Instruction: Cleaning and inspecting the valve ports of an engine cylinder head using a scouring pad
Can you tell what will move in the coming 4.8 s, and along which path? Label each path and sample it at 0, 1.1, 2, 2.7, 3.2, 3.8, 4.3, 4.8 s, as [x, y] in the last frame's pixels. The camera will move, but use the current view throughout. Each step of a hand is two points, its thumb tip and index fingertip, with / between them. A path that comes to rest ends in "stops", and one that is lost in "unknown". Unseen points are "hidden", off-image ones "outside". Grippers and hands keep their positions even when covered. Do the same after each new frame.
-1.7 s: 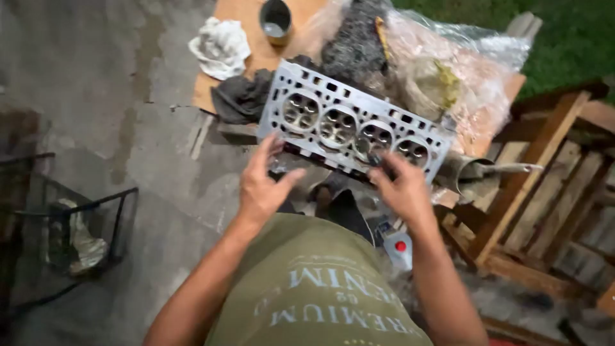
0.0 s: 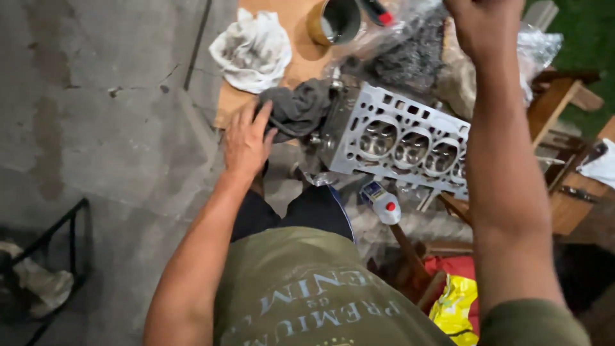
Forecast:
small dark gray scouring pad: hidden [521, 49] hidden [417, 191] [460, 128] [471, 127] [452, 119] [484, 135]
left hand: [274, 132]/[268, 110] [443, 95]/[463, 43] [428, 81]/[455, 43] [398, 194]/[398, 177] [395, 165]/[390, 145] [418, 141]/[401, 116] [415, 141]/[400, 115] [417, 141]/[397, 114]

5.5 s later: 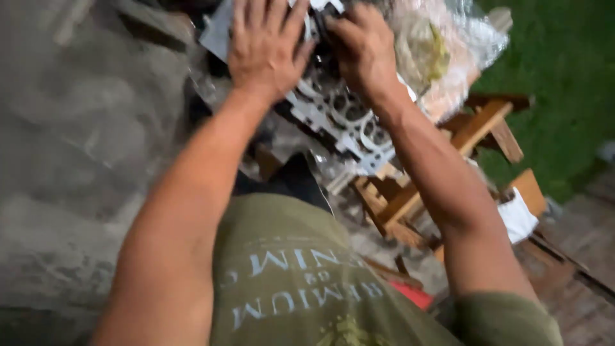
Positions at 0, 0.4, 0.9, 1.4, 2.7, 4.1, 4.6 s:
small dark gray scouring pad: [329, 25] [348, 64] [309, 21] outside [303, 11] outside [309, 18]
left hand: [317, 49]/[309, 4] [293, 41]/outside [256, 11]/outside [256, 11]/outside [254, 11]/outside [254, 18]/outside [257, 17]/outside
right hand: [336, 51]/[336, 37] [338, 62]/[344, 54] [306, 26]/[309, 29] [303, 1]/[308, 8] outside/[298, 5] outside [298, 12]/[296, 1]

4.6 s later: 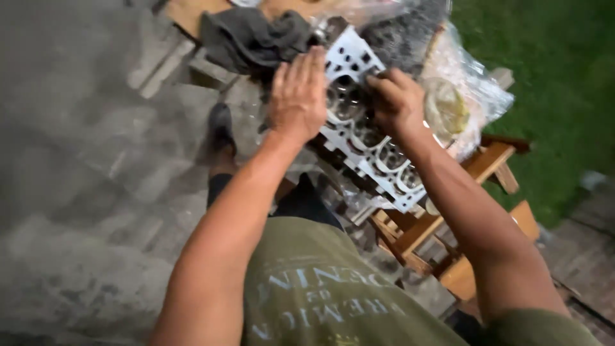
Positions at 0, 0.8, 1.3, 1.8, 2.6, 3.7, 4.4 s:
small dark gray scouring pad: [373, 83] [369, 105] [337, 98] [340, 103] [368, 117] [334, 86] [409, 173]
left hand: [324, 76]/[318, 44] [302, 90]/[304, 66] [302, 89]/[301, 64] [306, 94]/[306, 69] [304, 93]/[307, 69] [303, 95]/[305, 72] [309, 91]/[313, 61]
right hand: [363, 77]/[364, 69] [365, 102]/[368, 95] [326, 97]/[335, 85] [334, 97]/[344, 95] [361, 111]/[359, 107] [329, 92]/[342, 87] [413, 168]/[418, 164]

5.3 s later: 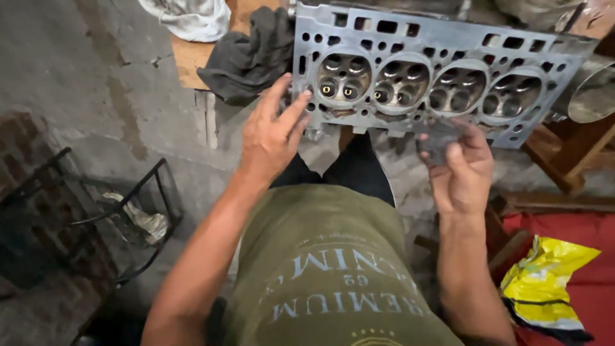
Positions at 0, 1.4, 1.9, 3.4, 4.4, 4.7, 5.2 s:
small dark gray scouring pad: [439, 141] [327, 92] [379, 125] [426, 105] [408, 92] [400, 93] [403, 97]
left hand: [308, 114]/[310, 92] [307, 123]/[294, 81] [306, 121]/[293, 81] [353, 136]/[357, 49] [353, 138]/[359, 53] [353, 134]/[359, 46] [353, 131]/[358, 44]
right hand: [452, 144]/[456, 122] [327, 97]/[327, 88] [377, 125]/[371, 119] [411, 100]/[416, 97] [403, 97]/[413, 102] [399, 96]/[407, 96] [402, 98]/[409, 99]

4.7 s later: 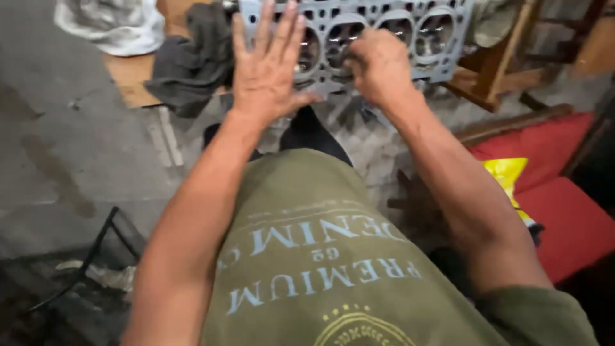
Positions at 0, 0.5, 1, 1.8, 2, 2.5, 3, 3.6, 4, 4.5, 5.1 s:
small dark gray scouring pad: [350, 59] [353, 62] [347, 53] [343, 58] [346, 53] [439, 67] [394, 60] [396, 36] [402, 52] [397, 53] [394, 49]
left hand: [322, 105]/[306, 22] [322, 102]/[306, 20] [325, 106]/[308, 24] [322, 107]/[306, 25] [322, 107]/[304, 22] [352, 101]/[342, 15] [363, 89]/[361, 11] [359, 88]/[361, 9] [362, 90]/[360, 7] [361, 91]/[362, 9] [360, 95]/[361, 13]
right hand: [350, 62]/[357, 60] [352, 64]/[359, 62] [350, 60]/[356, 59] [351, 65]/[354, 59] [353, 55]/[360, 54] [426, 68]/[430, 57] [391, 58]/[398, 56] [397, 54]/[401, 46] [399, 51]/[402, 50] [399, 54]/[402, 55] [393, 61]/[402, 58]

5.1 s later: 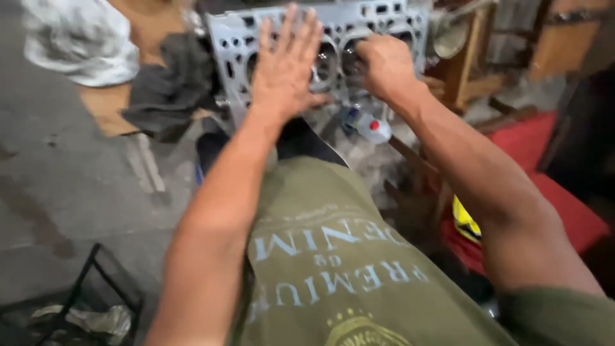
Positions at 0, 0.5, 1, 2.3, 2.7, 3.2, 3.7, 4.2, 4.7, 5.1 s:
small dark gray scouring pad: [357, 58] [352, 62] [357, 60] [351, 54] [355, 57] [415, 63] [436, 87] [433, 67] [402, 49] [400, 49]
left hand: [330, 103]/[322, 25] [330, 104]/[321, 26] [327, 98]/[320, 21] [329, 102]/[320, 23] [327, 99]/[320, 23] [330, 100]/[319, 22] [337, 98]/[325, 21] [387, 89]/[381, 12] [378, 88]/[379, 16] [377, 87]/[377, 14]
right hand: [358, 69]/[367, 66] [359, 71]/[363, 63] [366, 64]/[363, 61] [365, 70]/[365, 63] [367, 67]/[364, 62] [401, 62]/[404, 60] [447, 82]/[442, 74] [420, 65]/[423, 58] [397, 61]/[399, 54] [393, 60]/[397, 55]

